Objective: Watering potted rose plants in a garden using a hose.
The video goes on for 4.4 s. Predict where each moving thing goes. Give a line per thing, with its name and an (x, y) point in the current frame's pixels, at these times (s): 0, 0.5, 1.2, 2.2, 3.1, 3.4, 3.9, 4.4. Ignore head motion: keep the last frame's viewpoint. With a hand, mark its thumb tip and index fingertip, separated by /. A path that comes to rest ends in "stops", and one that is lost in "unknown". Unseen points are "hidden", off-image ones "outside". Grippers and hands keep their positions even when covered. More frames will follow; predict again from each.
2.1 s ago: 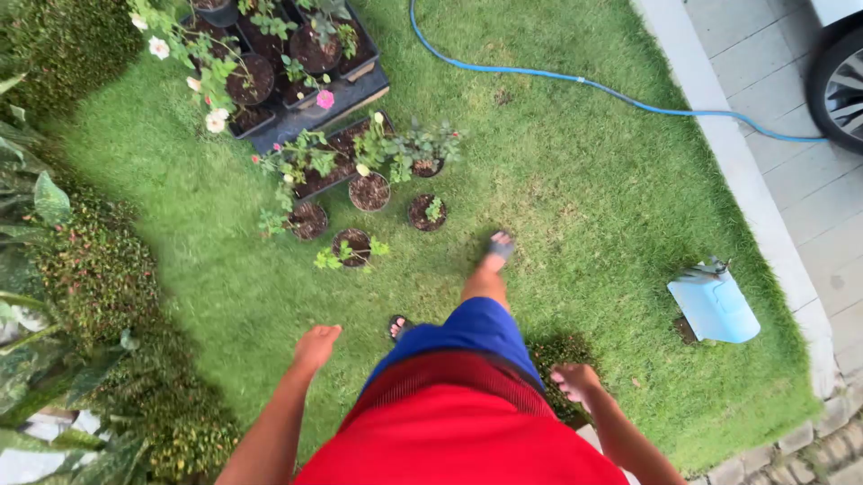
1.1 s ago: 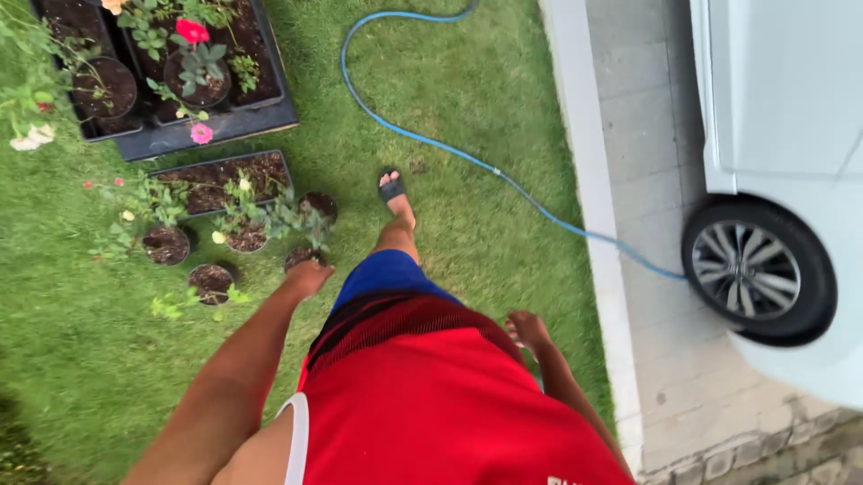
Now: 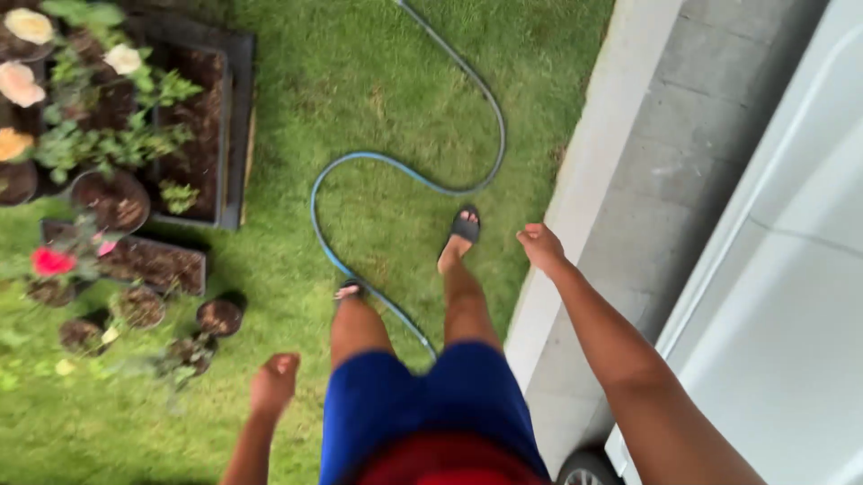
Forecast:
blue garden hose: (398, 164) (398, 164) (397, 57) (223, 162) (416, 88) (404, 195) (421, 240) (486, 291)
left hand: (289, 351)/(288, 350) (379, 180)/(376, 180) (418, 73)/(409, 79) (269, 233)/(263, 247) (486, 302)/(463, 317) (447, 343)/(441, 353) (447, 328)/(448, 331) (510, 428)/(529, 438)
right hand: (517, 229)/(524, 226) (512, 69)/(525, 61) (474, 34)/(475, 34) outside outside unknown

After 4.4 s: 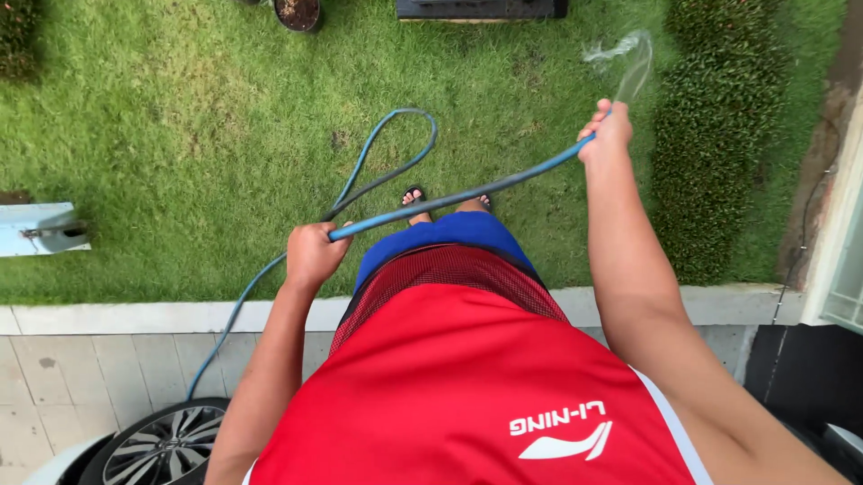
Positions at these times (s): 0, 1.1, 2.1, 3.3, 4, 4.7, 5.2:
blue garden hose: (438, 203) (470, 238) (467, 228) (467, 226) (452, 236) (431, 240) (419, 239)
left hand: (353, 227)/(334, 246) (402, 266)/(385, 293) (399, 260)/(381, 286) (401, 267)/(385, 294) (384, 288)/(372, 313) (353, 295)/(344, 321) (337, 296)/(330, 321)
right hand: (621, 100)/(605, 102) (581, 111)/(570, 125) (583, 67)/(569, 81) (572, 40)/(558, 56) (534, 51)/(521, 67) (495, 60)/(485, 75) (473, 52)/(464, 69)

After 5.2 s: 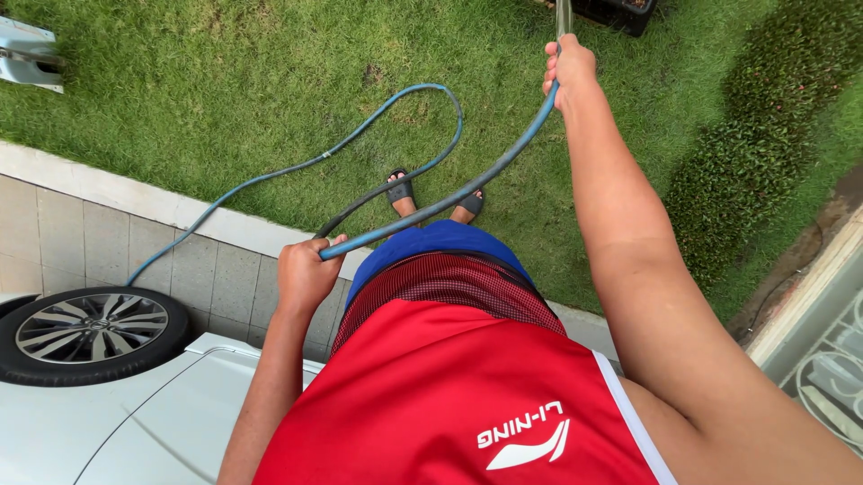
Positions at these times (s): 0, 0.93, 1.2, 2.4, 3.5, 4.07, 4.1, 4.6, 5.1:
blue garden hose: (438, 206) (416, 196) (443, 192) (543, 165) (537, 120) (534, 86) (528, 93) (558, 71) (559, 53)
left hand: (348, 236)/(331, 259) (323, 225)/(300, 245) (348, 212)/(324, 232) (465, 169)/(435, 190) (446, 142)/(419, 165) (437, 94)/(408, 123) (439, 91)/(410, 120) (465, 71)/(439, 104) (471, 69)/(445, 102)
right hand: (566, 37)/(549, 51) (582, 30)/(563, 42) (603, 47)/(585, 56) (685, 61)/(667, 69) outside outside outside outside outside

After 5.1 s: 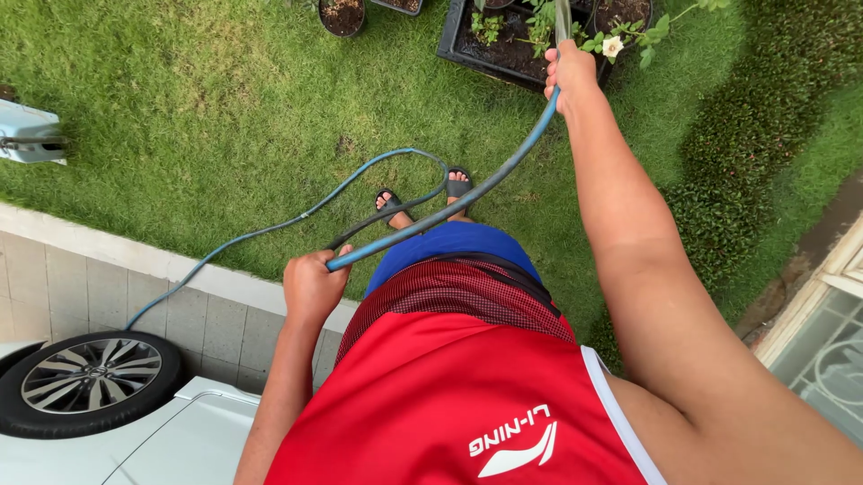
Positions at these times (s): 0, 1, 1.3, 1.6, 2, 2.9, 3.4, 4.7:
blue garden hose: (445, 213) (446, 215) (454, 212) (465, 208) (475, 204) (482, 199) (489, 194) (504, 159)
left hand: (353, 248)/(334, 272) (353, 246)/(333, 271) (358, 242)/(337, 264) (369, 237)/(347, 258) (381, 234)/(360, 252) (386, 236)/(364, 257) (396, 231)/(373, 252) (414, 212)/(395, 229)
right hand: (564, 47)/(550, 57) (563, 64)/(550, 74) (582, 75)/(567, 83) (605, 74)/(589, 83) (622, 74)/(604, 81) (623, 62)/(605, 71) (639, 46)/(621, 58) outside

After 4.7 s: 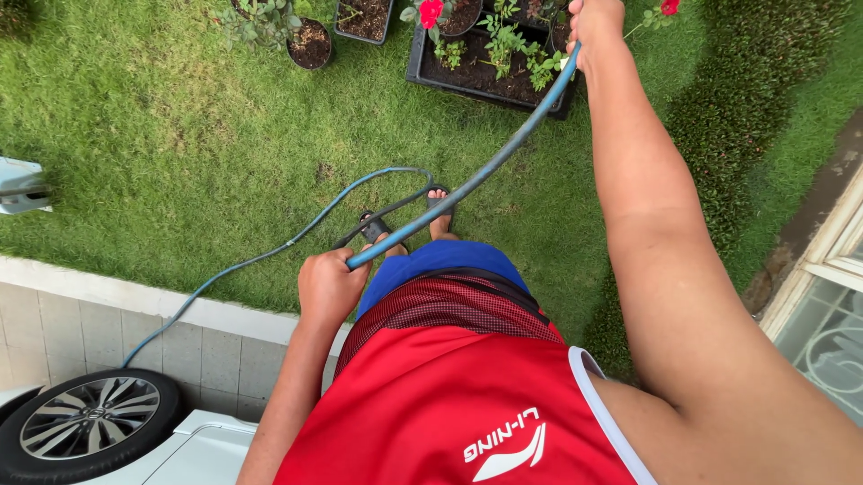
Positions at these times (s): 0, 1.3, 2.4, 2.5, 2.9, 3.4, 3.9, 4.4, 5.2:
blue garden hose: (458, 194) (478, 196) (467, 203) (466, 203) (464, 203) (466, 192) (463, 187) (459, 198) (442, 218)
left hand: (371, 255)/(355, 273) (392, 237)/(373, 255) (384, 243)/(360, 269) (381, 246)/(358, 272) (377, 247)/(361, 272) (378, 239)/(369, 258) (375, 241)/(369, 253) (370, 250)/(364, 261) (350, 262)/(335, 286)
right hand: outside/(577, 10) outside/(634, 11) outside/(589, 15) outside/(582, 15) outside/(578, 5) outside outside outside (543, 3)/(530, 22)

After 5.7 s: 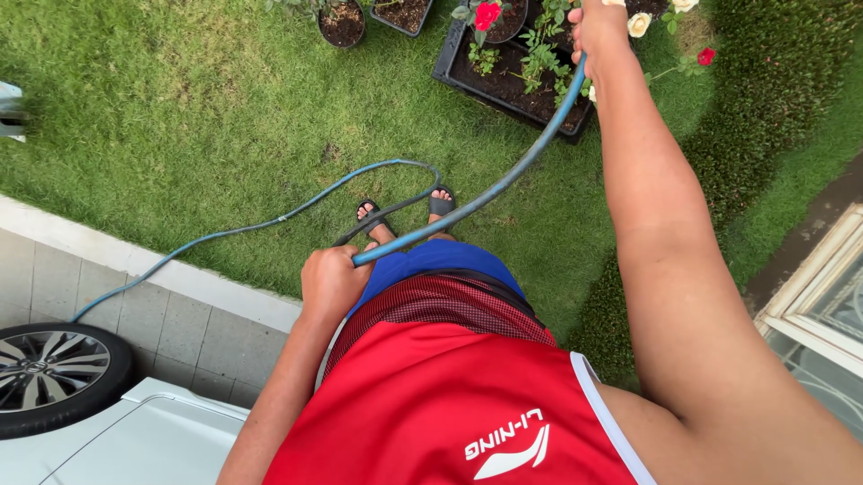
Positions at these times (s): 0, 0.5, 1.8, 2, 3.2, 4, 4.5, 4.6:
blue garden hose: (465, 210) (475, 230) (487, 222) (488, 220) (476, 239) (475, 247) stops
left hand: (376, 246)/(356, 270) (384, 251)/(359, 273) (396, 240)/(379, 253) (396, 239)/(386, 246) (392, 248)/(363, 266) (392, 254)/(365, 270) stops
right hand: outside/(576, 22) (618, 56)/(601, 73) (660, 91)/(641, 103) (667, 95)/(649, 104) (627, 131)/(610, 140) (632, 141)/(614, 151) (634, 149)/(614, 159) (632, 152)/(613, 162)

